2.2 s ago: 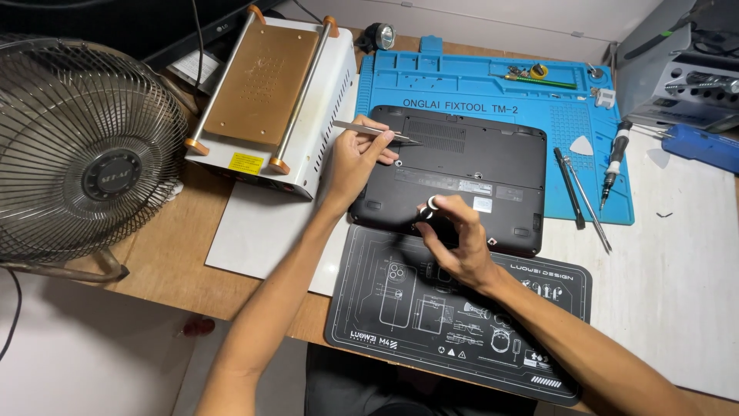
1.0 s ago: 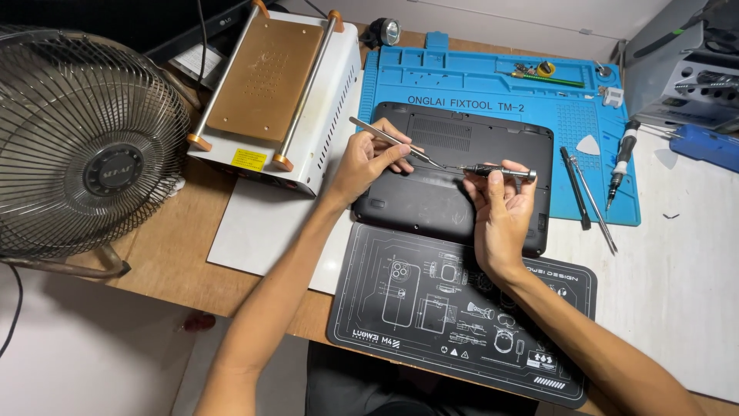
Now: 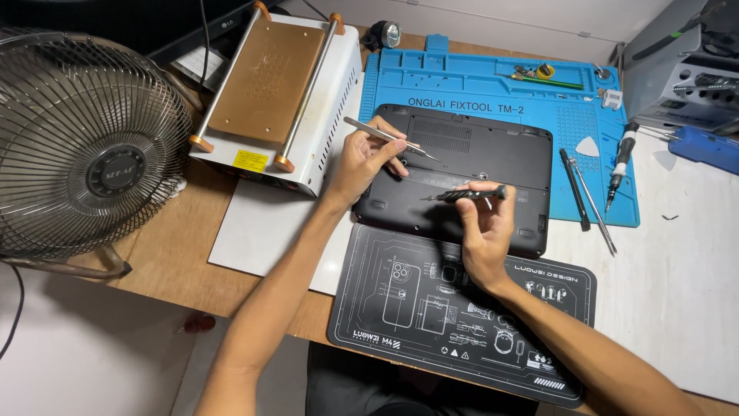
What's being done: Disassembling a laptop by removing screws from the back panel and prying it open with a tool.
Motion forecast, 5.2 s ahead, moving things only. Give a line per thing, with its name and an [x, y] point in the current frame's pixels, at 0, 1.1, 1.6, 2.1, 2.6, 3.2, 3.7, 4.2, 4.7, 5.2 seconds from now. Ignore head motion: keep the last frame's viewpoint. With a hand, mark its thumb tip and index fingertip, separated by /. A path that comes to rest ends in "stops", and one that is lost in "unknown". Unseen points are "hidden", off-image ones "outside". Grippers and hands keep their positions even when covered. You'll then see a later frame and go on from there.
metal tweezers: [388, 138] [385, 133] [387, 135] [392, 140] [390, 139] [389, 137] [388, 137] [386, 135] [377, 130] [374, 130]
black precision screwdriver with silver cap: [466, 194] [424, 229] [422, 230] [421, 228] [421, 227] [455, 209] [437, 218] [439, 217] [429, 210] [373, 224]
left hand: [406, 141]/[405, 139] [402, 137]/[401, 135] [403, 138]/[402, 136] [409, 141]/[407, 143] [406, 140]/[404, 140] [405, 139]/[403, 136] [404, 137]/[402, 135] [402, 136]/[401, 134] [389, 129]/[390, 127] [389, 128]/[389, 126]
right hand: [463, 197]/[476, 189] [417, 235]/[419, 225] [415, 237]/[416, 226] [413, 237]/[413, 226] [414, 237]/[413, 224] [449, 215]/[452, 205] [428, 225]/[433, 214] [430, 223]/[434, 214] [418, 215]/[421, 204] [368, 228]/[369, 213]

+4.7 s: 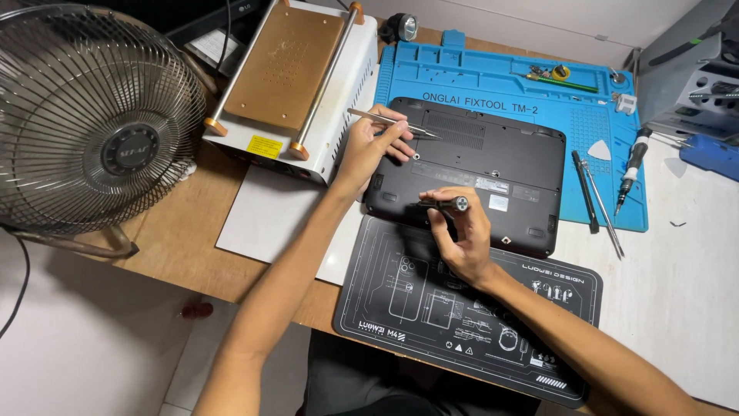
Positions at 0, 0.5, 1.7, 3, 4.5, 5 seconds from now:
metal tweezers: [393, 122] [390, 123] [399, 123] [410, 133] stops
black precision screwdriver with silver cap: [442, 205] [385, 216] stops
left hand: [406, 122]/[406, 120] [405, 121]/[404, 119] [412, 122]/[413, 119] [422, 137]/[424, 129] stops
right hand: [431, 209]/[435, 198] [380, 219]/[383, 205] [381, 220]/[379, 210] stops

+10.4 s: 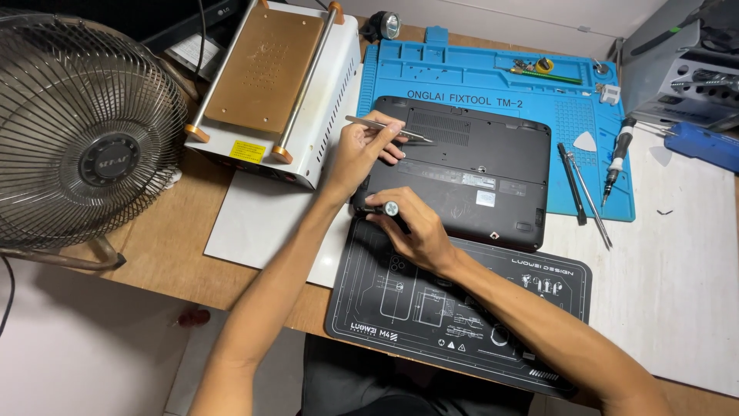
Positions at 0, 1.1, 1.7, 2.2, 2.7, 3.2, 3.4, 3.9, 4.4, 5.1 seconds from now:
metal tweezers: [389, 129] [379, 117] [385, 119] [395, 131] stops
black precision screwdriver with silver cap: [376, 209] [431, 140] [525, 124] [507, 124] [501, 126] stops
left hand: [400, 124]/[404, 124] [385, 113]/[393, 106] [395, 121]/[401, 114] [408, 132]/[415, 132] stops
right hand: [371, 215]/[370, 203] [418, 149]/[419, 134] [524, 123]/[531, 114] [506, 124]/[512, 114] [498, 125]/[504, 114] stops

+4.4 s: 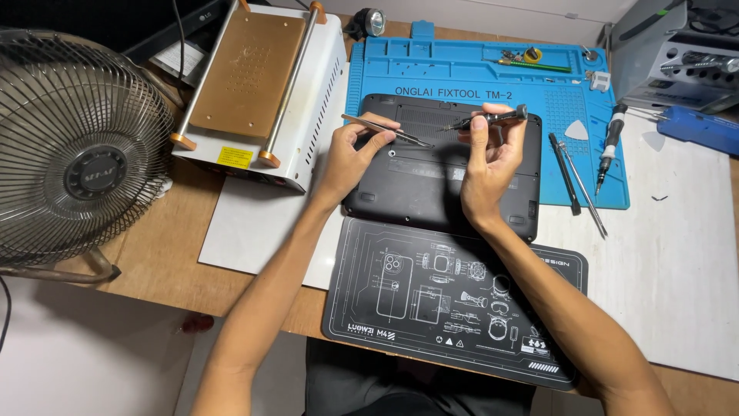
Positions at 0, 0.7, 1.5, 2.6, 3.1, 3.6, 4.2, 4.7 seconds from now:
black precision screwdriver with silver cap: [486, 120] [485, 121] [483, 121] [481, 121] [480, 121] [478, 120] [476, 122] [471, 124]
right hand: [481, 117]/[488, 107] [479, 118]/[486, 107] [479, 118]/[485, 108] [477, 118]/[483, 106] [476, 119]/[482, 107] [474, 119]/[479, 108] [471, 120]/[477, 108] [468, 123]/[473, 111]

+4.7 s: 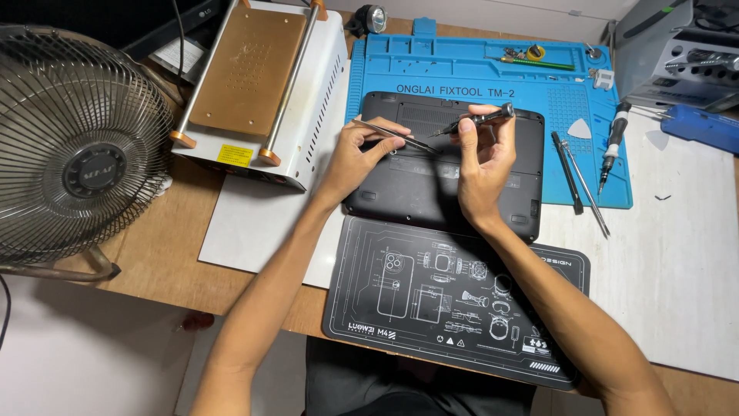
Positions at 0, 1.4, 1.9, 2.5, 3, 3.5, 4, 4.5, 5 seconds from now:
metal tweezers: [394, 135] [386, 128] [385, 127] [393, 133] [391, 134] [381, 125] [380, 124] [385, 130] [386, 130]
black precision screwdriver with silver cap: [473, 121] [460, 122] [489, 118] [488, 119] [487, 120] [484, 119] [507, 140] [496, 147] [494, 148]
left hand: [405, 138]/[409, 136] [400, 132]/[405, 129] [400, 128]/[404, 127] [405, 136]/[407, 134] [403, 135]/[405, 138] [393, 125]/[398, 125] [390, 123]/[394, 120] [398, 131]/[402, 128] [398, 131]/[402, 128]
right hand: [470, 120]/[475, 108] [454, 119]/[459, 111] [497, 108]/[493, 114] [498, 107]/[494, 112] [496, 107]/[492, 111] [492, 109]/[490, 109] [499, 143]/[513, 128] [485, 151]/[499, 136] [484, 151]/[496, 137]

